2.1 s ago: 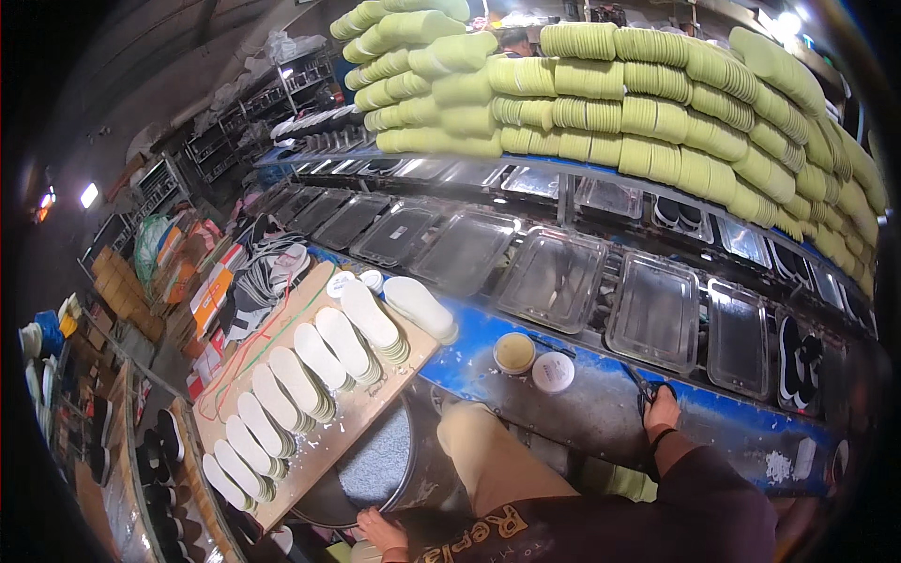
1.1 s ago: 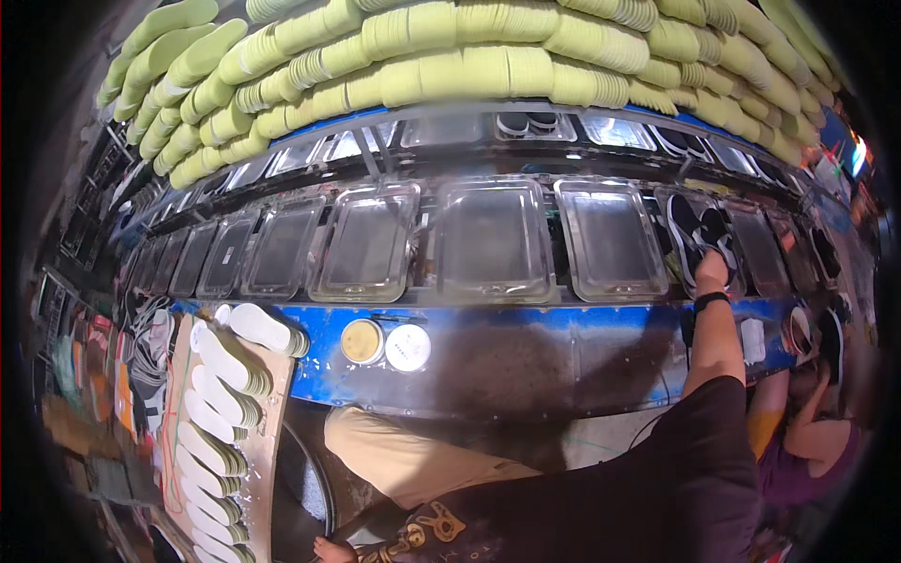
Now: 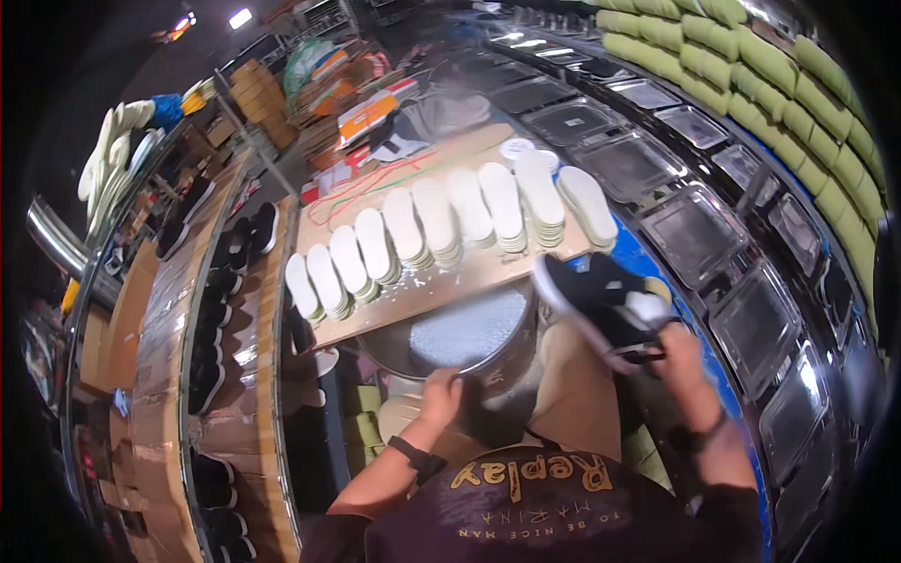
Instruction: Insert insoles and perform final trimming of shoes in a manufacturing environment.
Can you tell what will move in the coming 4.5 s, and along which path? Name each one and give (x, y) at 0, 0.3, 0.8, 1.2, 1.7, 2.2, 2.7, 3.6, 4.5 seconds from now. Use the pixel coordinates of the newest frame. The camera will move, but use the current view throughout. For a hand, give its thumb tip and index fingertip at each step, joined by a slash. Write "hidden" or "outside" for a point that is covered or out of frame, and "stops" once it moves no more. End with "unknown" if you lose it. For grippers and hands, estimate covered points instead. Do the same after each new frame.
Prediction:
black scissors: (641, 349) (440, 399) (484, 379) (519, 344) (479, 352) (507, 352) (686, 414) hidden hidden
pair of black slip-on shoes: (601, 305) (413, 339) (449, 324) (458, 332) (427, 385) (400, 389) (447, 337) (466, 323) (466, 323)
white and green insole: hidden hidden hidden hidden hidden hidden (459, 205) (459, 191) (387, 361)
white and green insole: hidden hidden hidden hidden hidden hidden (491, 200) (494, 191) (490, 331)
left hand: (456, 384)/(453, 374) (414, 375)/(416, 368) (462, 333)/(461, 346) (443, 346)/(444, 350) (424, 379)/(431, 374) (415, 387)/(426, 385) (437, 359)/(434, 360) (484, 232)/(480, 232) (373, 381)/(367, 385)
right hand: (656, 354)/(664, 344) (455, 395)/(455, 380) (506, 370)/(502, 363) (515, 365)/(526, 345) (467, 371)/(491, 354) (507, 373)/(524, 357) (681, 416)/(685, 403) (505, 240)/(507, 239) (540, 324)/(540, 313)

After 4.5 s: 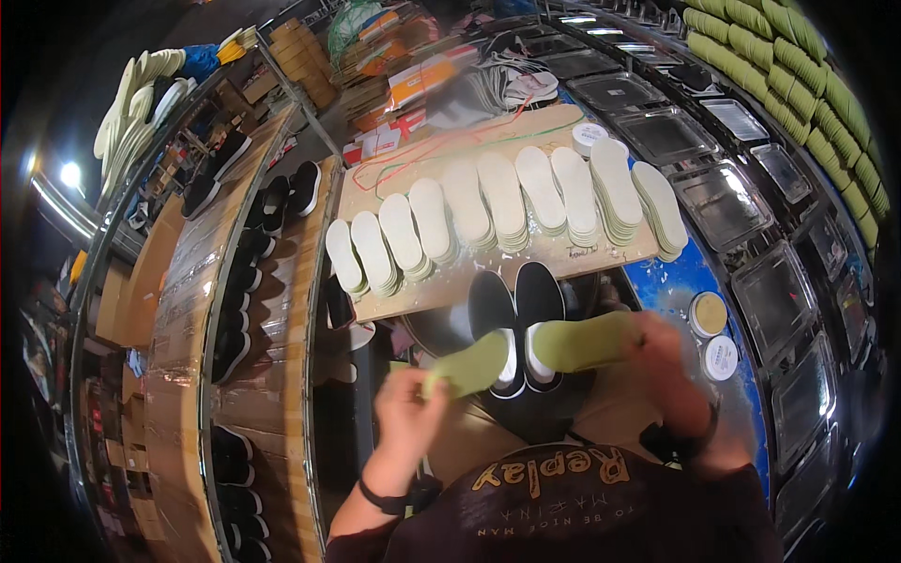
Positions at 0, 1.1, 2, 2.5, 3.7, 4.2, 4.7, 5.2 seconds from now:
pair of black slip-on shoes: (517, 324) (514, 322) (240, 324) (244, 317) hidden hidden hidden hidden
pair of black slip-on shoes: hidden hidden hidden hidden (808, 520) (805, 524) (809, 509) (776, 355)
white and green insole: (469, 366) (490, 344) hidden hidden hidden hidden hidden hidden
white and green insole: (581, 342) (540, 338) hidden hidden hidden hidden hidden hidden
left hand: (437, 379)/(430, 383) (520, 369)/(509, 359) (260, 334)/(246, 329) (258, 325)/(244, 319) (475, 381)/(476, 356) (468, 377)/(466, 353) (462, 378)/(458, 359) (492, 383)/(489, 363)
right hand: (623, 337)/(623, 324) (546, 367)/(553, 366) (657, 357)/(652, 344) (656, 377)/(653, 356) (802, 494)/(804, 489) (783, 554)/(784, 554) (791, 528)/(795, 532) (765, 416)/(781, 399)

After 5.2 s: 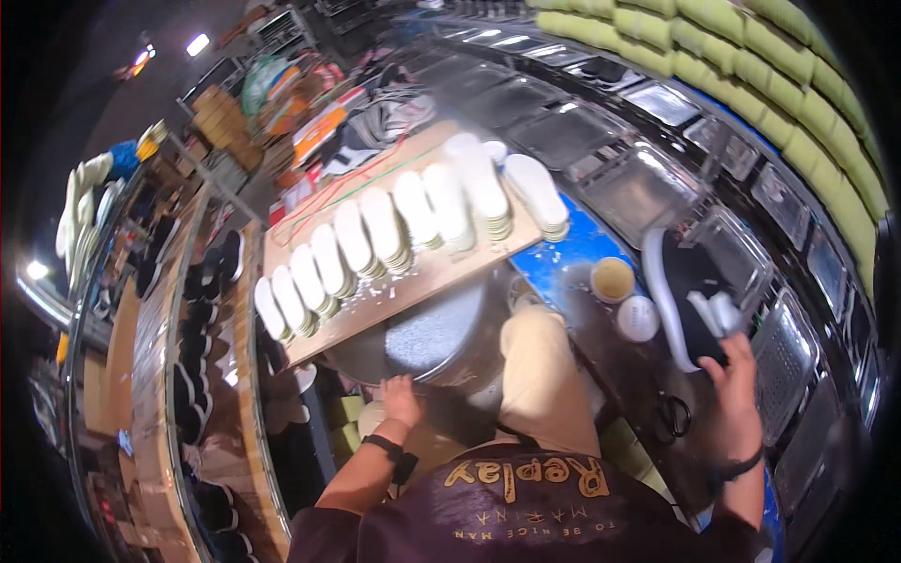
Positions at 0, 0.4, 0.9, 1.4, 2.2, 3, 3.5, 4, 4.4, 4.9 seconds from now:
black scissors: (670, 412) (670, 412) (654, 402) (639, 391) (407, 362) (657, 390) hidden hidden hidden hidden
pair of black slip-on shoes: (691, 298) (412, 327) (409, 342) (367, 365) (360, 406) (376, 381) (390, 345) stops
white and green insole: hidden hidden (259, 309) (259, 309) (259, 309) (259, 309) (259, 309) (255, 306) (260, 302) (234, 310)
white and green insole: hidden hidden (287, 299) (287, 299) (287, 299) (287, 299) (287, 299) (287, 299) (284, 294) (277, 274)
left hand: (417, 396)/(410, 378) (418, 378)/(413, 372) (423, 346)/(415, 354) (384, 368)/(391, 358) (366, 386)/(379, 376) (380, 383)/(385, 376) (370, 353)/(368, 352) (292, 335)/(283, 325) (288, 330)/(285, 326) (243, 355)/(240, 347)
right hand: (706, 365)/(720, 343) (447, 363)/(449, 350) (645, 361)/(648, 360) (647, 398)/(653, 386) (417, 385)/(444, 366) (664, 403)/(674, 391) (594, 345)/(599, 336) (323, 333)/(327, 328) (306, 324)/(310, 320) (313, 277)/(309, 272)

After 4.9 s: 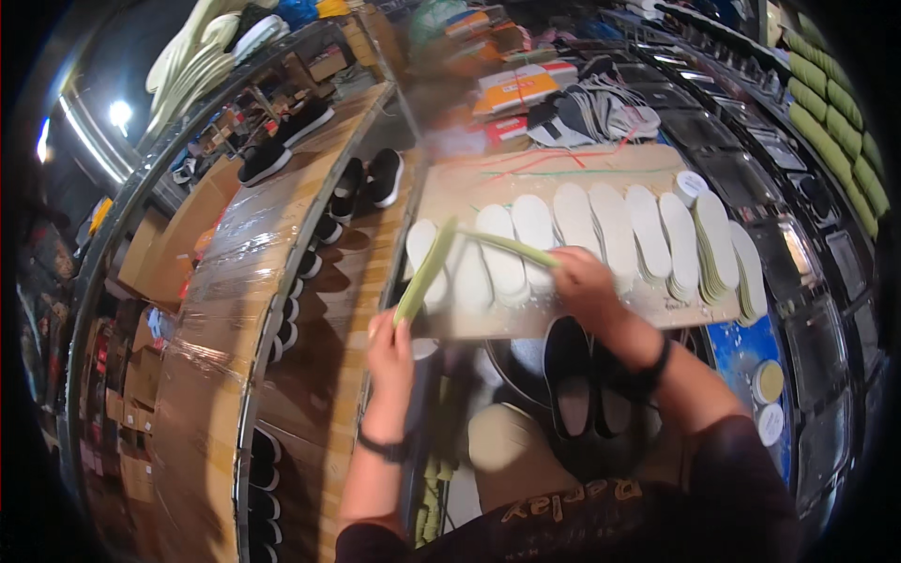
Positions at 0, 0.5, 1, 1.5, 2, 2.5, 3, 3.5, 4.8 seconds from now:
pair of black slip-on shoes: (588, 377) (588, 377) (588, 377) (587, 374) (576, 367) (575, 368) (579, 367) (595, 407) hidden
white and green insole: (425, 272) (586, 440) (599, 434) (603, 430) (574, 398) (565, 391) (565, 390) hidden hidden
white and green insole: (510, 248) (640, 418) (620, 410) (611, 392) (604, 385) (607, 388) (609, 387) (630, 397) hidden
left hand: (396, 327)/(394, 314) (551, 454)/(540, 451) (585, 456)/(580, 451) (568, 450)/(574, 446) (553, 395)/(560, 388) (558, 398)/(557, 391) (580, 421)/(572, 413) (638, 442)/(608, 422) unknown
right hand: (554, 271)/(548, 262) (664, 432)/(662, 417) (618, 445)/(618, 438) (604, 418)/(605, 414) (599, 416)/(602, 413) (590, 422)/(605, 413) (602, 422)/(602, 417) (676, 389)/(678, 387) (665, 396)/(669, 397)

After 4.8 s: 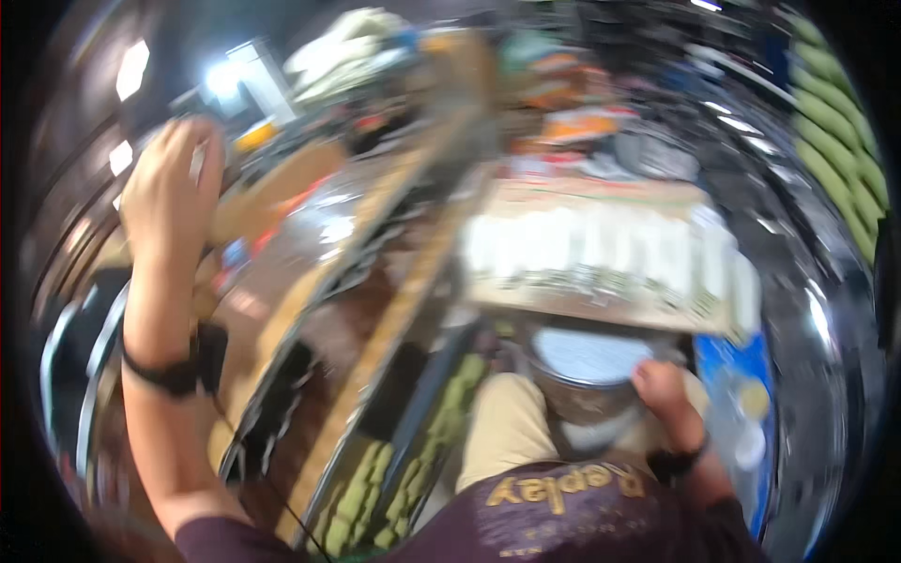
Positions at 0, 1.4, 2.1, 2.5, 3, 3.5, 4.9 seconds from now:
black scissors: hidden (715, 543) (715, 543) (717, 528) (718, 512) (608, 361) outside
pair of black slip-on shoes: hidden hidden (615, 341) (598, 350) (569, 342) (540, 352) (583, 341)
left hand: (213, 140)/(208, 130) (579, 401)/(583, 375) (568, 383)/(569, 383) (596, 358)/(582, 369) (559, 352)/(564, 350) (531, 370)/(541, 367) (572, 357)/(566, 359)

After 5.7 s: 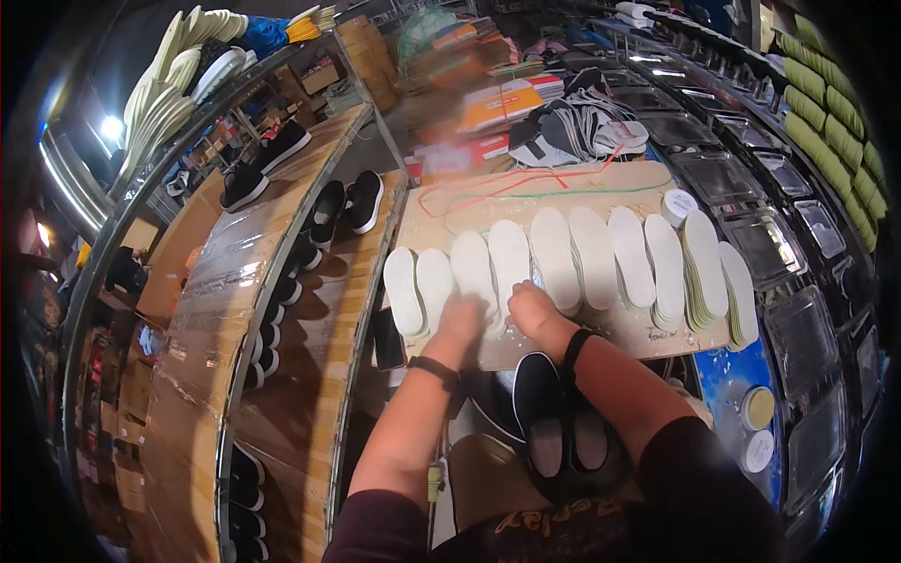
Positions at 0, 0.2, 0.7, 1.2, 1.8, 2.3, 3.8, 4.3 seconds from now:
white and green insole: (472, 272) (472, 273) (453, 404) (573, 516) (583, 512) (574, 511) (589, 501) (571, 480)
white and green insole: (510, 260) (509, 263) (611, 387) (607, 497) (603, 454) (595, 433) stops
left hand: (484, 318)/(481, 311) (483, 322)/(485, 318) (386, 434)/(389, 422) (559, 523)/(556, 519) (563, 507)/(557, 504) (561, 513)/(558, 508) (561, 499)/(561, 491) (543, 473)/(557, 461)
right hand: (510, 315)/(517, 307) (515, 320)/(520, 316) (670, 387)/(667, 375) (605, 510)/(595, 499) (592, 464)/(595, 459) (590, 449)/(589, 445) stops

